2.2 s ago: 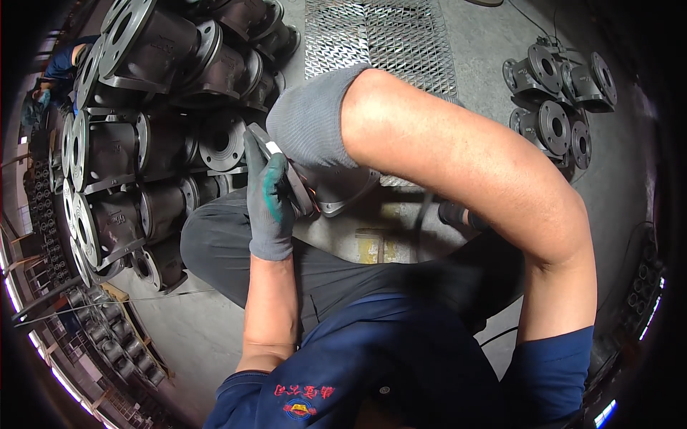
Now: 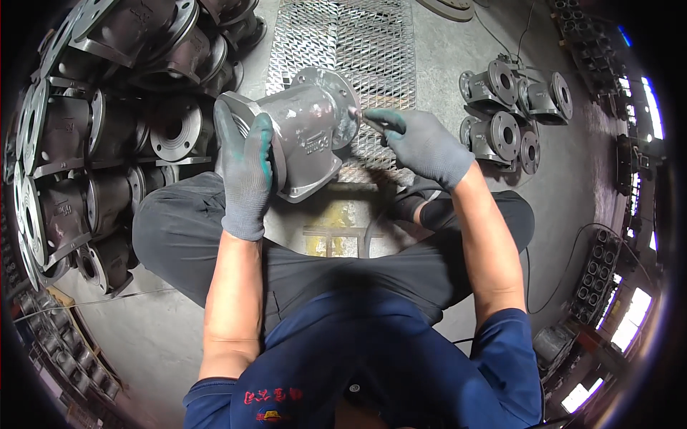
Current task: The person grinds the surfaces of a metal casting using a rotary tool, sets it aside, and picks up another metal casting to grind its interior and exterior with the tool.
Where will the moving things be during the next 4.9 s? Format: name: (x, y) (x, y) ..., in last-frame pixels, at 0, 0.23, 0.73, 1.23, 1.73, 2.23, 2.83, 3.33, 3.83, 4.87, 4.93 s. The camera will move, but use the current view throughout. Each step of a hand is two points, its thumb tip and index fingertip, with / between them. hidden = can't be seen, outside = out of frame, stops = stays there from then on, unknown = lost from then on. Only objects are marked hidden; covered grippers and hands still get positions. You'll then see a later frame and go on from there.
gray flanged metal casting: (297, 131) (297, 132) (298, 132) (296, 133) (295, 131) (295, 132) (278, 138) stops
rotary grinder with pink tip: (384, 128) (385, 128) (389, 141) (384, 148) (368, 157) (358, 158) (336, 150) (335, 145) (337, 148) (334, 171) (333, 172)
left hand: (262, 131)/(259, 111) (264, 134)/(261, 112) (266, 135)/(261, 114) (260, 133)/(256, 115) (263, 136)/(254, 111) (268, 126)/(236, 101) (215, 129)/(211, 108) (217, 129)/(210, 108) stops
right hand: (383, 133)/(365, 114) (386, 134)/(367, 117) (391, 151)/(365, 136) (385, 156)/(364, 135) (368, 163)/(353, 141) (361, 161)/(349, 137) (338, 161)/(341, 142) (332, 152)/(338, 140) (337, 156)/(340, 143) (334, 182)/(335, 163) (333, 182)/(335, 162)

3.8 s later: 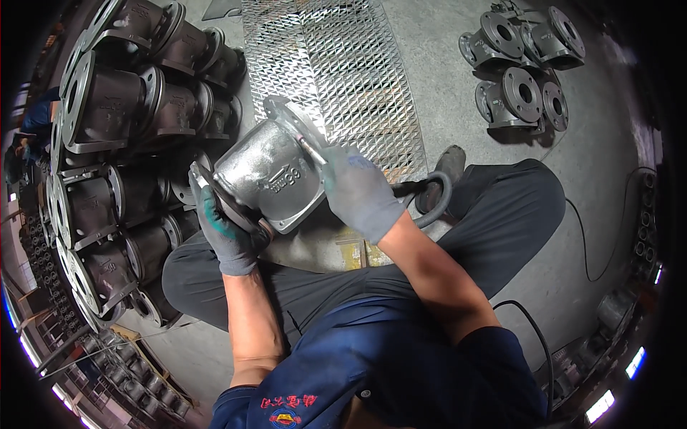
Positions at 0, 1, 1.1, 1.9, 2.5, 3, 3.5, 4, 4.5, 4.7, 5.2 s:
rotary grinder with pink tip: (325, 165) (330, 187) (330, 189) (318, 170) (327, 174) (326, 160) (325, 161) (325, 165) (324, 168) (322, 153) (391, 157)
left hand: (205, 184)/(201, 162) (205, 185)/(205, 164) (206, 186)/(203, 165) (212, 185)/(215, 165) (211, 176)/(208, 160) (213, 169)/(206, 153) (214, 168)/(205, 149) (214, 167)/(207, 151) (229, 166)/(210, 148) (250, 173)/(203, 150) (292, 183)/(211, 148)
right hand: (326, 173)/(328, 159) (332, 198)/(330, 179) (331, 198)/(330, 177) (322, 183)/(319, 157) (335, 179)/(328, 159) (344, 165)/(319, 152) (342, 166)/(320, 154) (340, 173)/(318, 157) (338, 173)/(317, 159) (333, 158)/(321, 148) (395, 164)/(390, 146)

